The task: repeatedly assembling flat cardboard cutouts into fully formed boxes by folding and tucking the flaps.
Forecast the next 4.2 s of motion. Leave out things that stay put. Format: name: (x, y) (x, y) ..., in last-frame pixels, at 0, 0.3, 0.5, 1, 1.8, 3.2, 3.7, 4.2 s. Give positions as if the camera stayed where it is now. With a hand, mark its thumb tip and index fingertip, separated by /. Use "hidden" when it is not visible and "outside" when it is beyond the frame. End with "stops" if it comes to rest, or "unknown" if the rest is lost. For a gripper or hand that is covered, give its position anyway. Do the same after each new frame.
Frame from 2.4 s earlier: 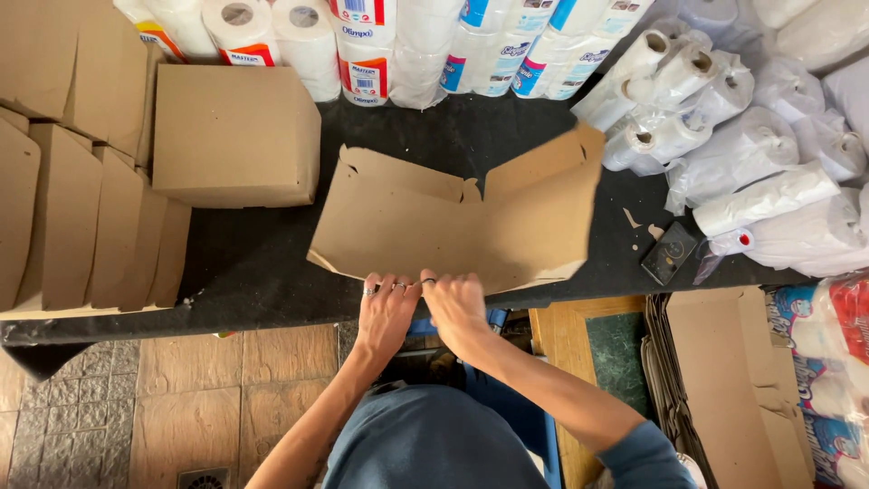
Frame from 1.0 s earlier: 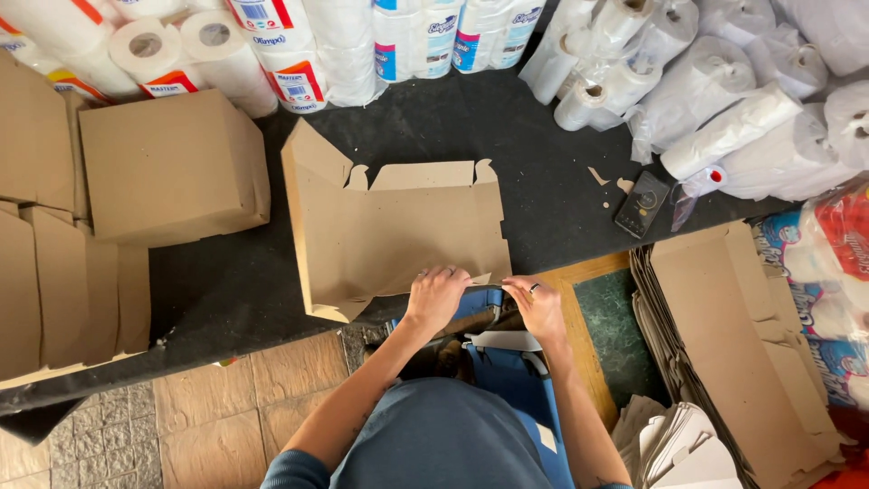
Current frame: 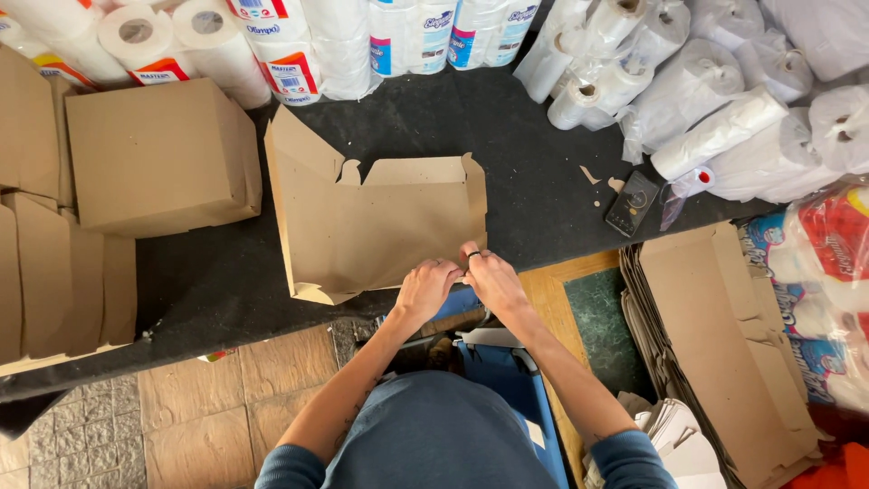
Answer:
brown cardboard box cutout: (373, 224) (376, 223) (376, 223) (378, 222) (421, 196) (413, 195) (412, 189) (395, 196)
left hand: (457, 274)/(454, 277) (454, 286)/(455, 282) (452, 286)/(452, 282) (447, 290)/(448, 286) (333, 240)/(342, 231) (344, 302)/(343, 302) (348, 297)/(349, 288) (363, 291)/(364, 280)
right hand: (466, 280)/(473, 270) (478, 285)/(481, 269) (476, 284)/(477, 269) (478, 289)/(480, 269) (464, 309)/(453, 285) (367, 285)/(361, 284) (369, 284)/(363, 282) (449, 280)/(435, 275)

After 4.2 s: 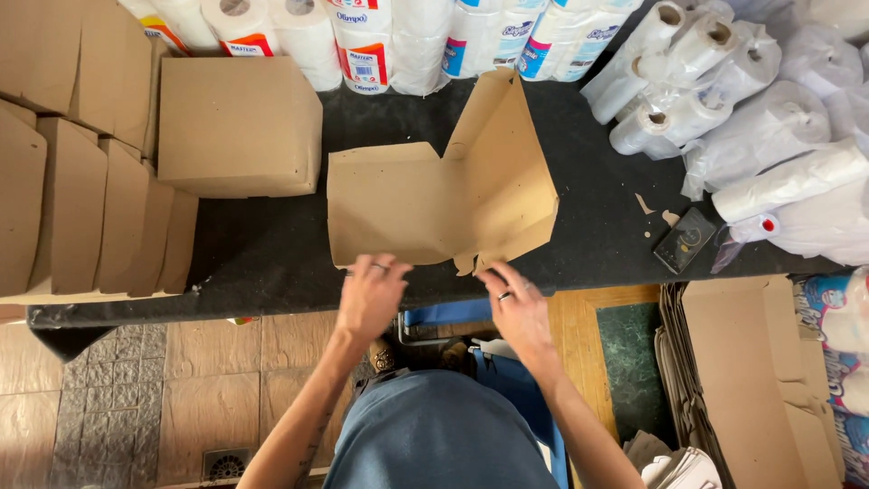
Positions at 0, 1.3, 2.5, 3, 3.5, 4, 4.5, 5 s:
brown cardboard box cutout: (451, 193) (486, 192) (461, 195) (503, 201) (502, 202) (495, 202) (484, 197) (494, 203)
left hand: (404, 281)/(407, 270) (429, 267)/(435, 267) (428, 269)/(441, 260) (432, 275)/(445, 267) (430, 253)/(420, 247) (438, 256)/(423, 248) (435, 256)/(421, 246) (479, 308)/(475, 309)
right hand: (491, 285)/(478, 277) (482, 265)/(481, 262) (456, 268)/(457, 262) (450, 266)/(460, 265) (452, 260)/(462, 266) (457, 265)/(462, 263) (463, 272)/(462, 261) (552, 308)/(547, 271)

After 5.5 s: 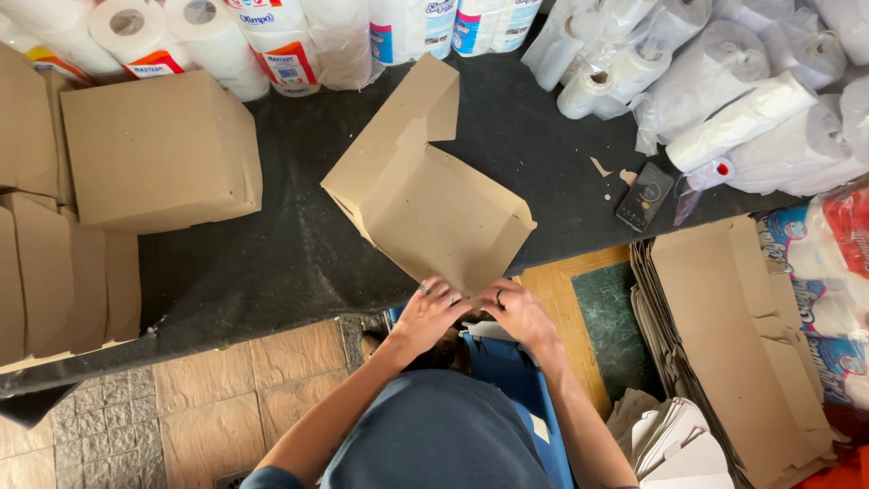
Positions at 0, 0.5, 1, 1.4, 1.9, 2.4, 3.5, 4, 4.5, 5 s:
brown cardboard box cutout: (424, 190) (402, 185) (404, 183) (405, 186) (408, 176) (409, 172) (404, 172) (403, 173) (393, 171) (385, 192)
left hand: (462, 305)/(460, 309) (394, 311)/(393, 307) (374, 301)/(369, 303) (371, 298)/(364, 303) (381, 292)/(375, 297) (392, 289)/(385, 279) (441, 269)/(434, 276) (441, 271)/(435, 273) (413, 286)/(422, 278) (412, 314)/(417, 281)
right hand: (483, 301)/(480, 296) (418, 299)/(420, 295) (464, 282)/(471, 265) (469, 276)/(484, 269) (455, 268)/(472, 261) (455, 267)/(463, 264) (470, 268)/(472, 266) (457, 273)/(456, 255) (468, 210)/(475, 198) (449, 155)/(413, 108)

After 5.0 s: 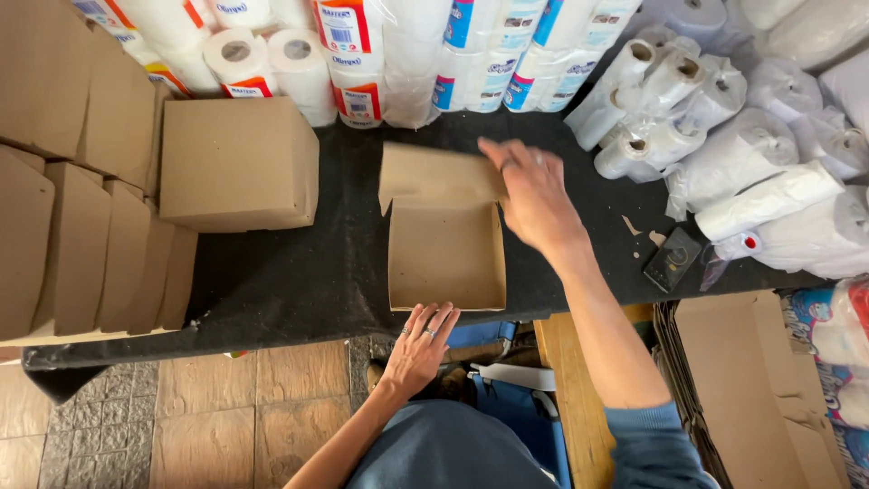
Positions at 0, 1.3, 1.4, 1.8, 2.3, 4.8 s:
brown cardboard box cutout: (443, 224) (441, 258) (442, 259) (440, 259) (431, 257) hidden
brown cardboard box cutout: (744, 391) (744, 391) (744, 391) (744, 391) (744, 391) (808, 417)
left hand: (447, 341)/(458, 310) (399, 305)/(377, 289) (400, 304)/(385, 291) (398, 303)/(381, 290) (375, 304)/(369, 281) unknown
right hand: (509, 198)/(483, 154) (482, 302)/(503, 271) (487, 300)/(506, 272) (479, 301)/(501, 282) (478, 316)/(488, 296) (699, 377)/(706, 379)

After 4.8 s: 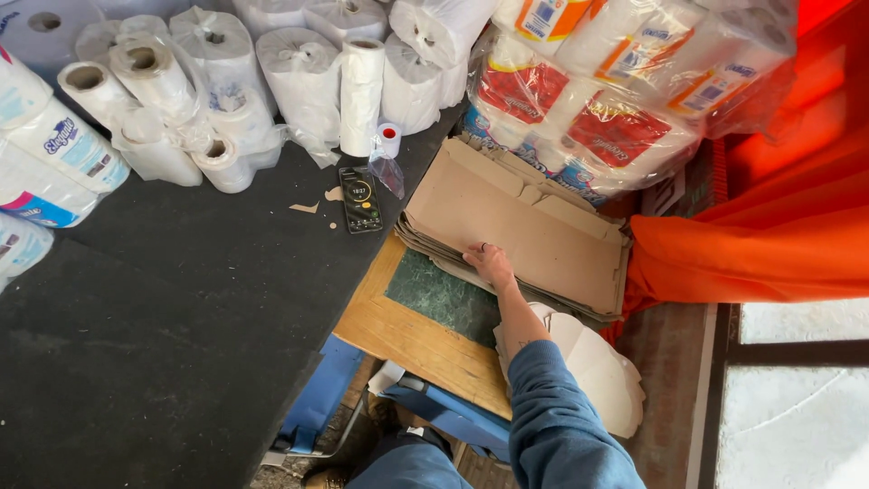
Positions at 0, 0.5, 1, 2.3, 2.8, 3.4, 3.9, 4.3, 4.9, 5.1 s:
brown cardboard box cutout: (519, 228) (520, 227) (446, 154) outside outside outside outside outside outside outside
right hand: (463, 256)/(470, 249) (483, 235)/(484, 238) (507, 246)/(504, 239) outside/(186, 488) outside outside outside outside (238, 477)/(210, 452) (292, 413)/(267, 404)

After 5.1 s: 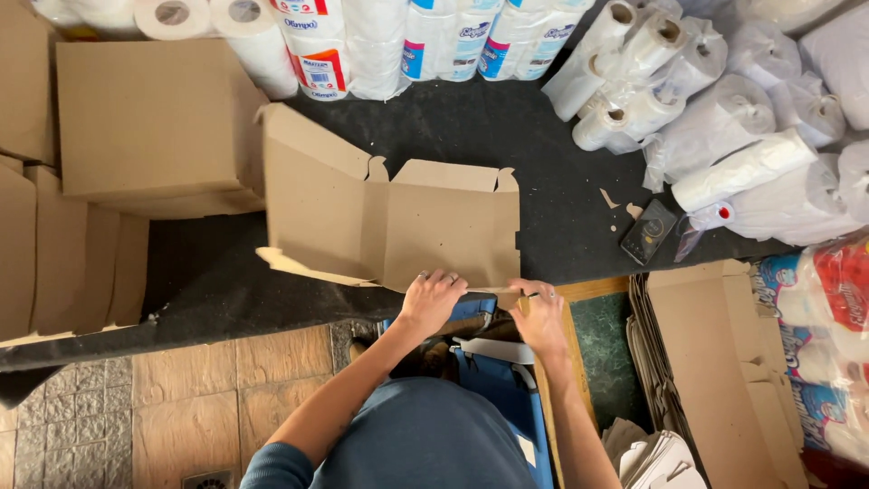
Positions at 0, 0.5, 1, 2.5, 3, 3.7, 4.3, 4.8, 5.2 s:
brown cardboard box cutout: (387, 217) (412, 218) (411, 218) (416, 198) (411, 201) (404, 187) (403, 186) (407, 183) (453, 236)
left hand: (459, 291)/(455, 293) (468, 288)/(462, 288) (466, 289)/(466, 291) (416, 331)/(428, 312) (363, 335)/(366, 339) (341, 308)/(336, 307) (345, 305)/(348, 305) (351, 302)/(348, 288) (320, 288)/(325, 289)
right hand: (510, 309)/(511, 289) (498, 292)/(497, 292) (486, 297)/(493, 291) (443, 469)/(427, 459) (410, 341)/(405, 316) (364, 291)/(363, 286) (366, 290)/(365, 290) (366, 289)/(371, 291) (385, 314)/(369, 287)

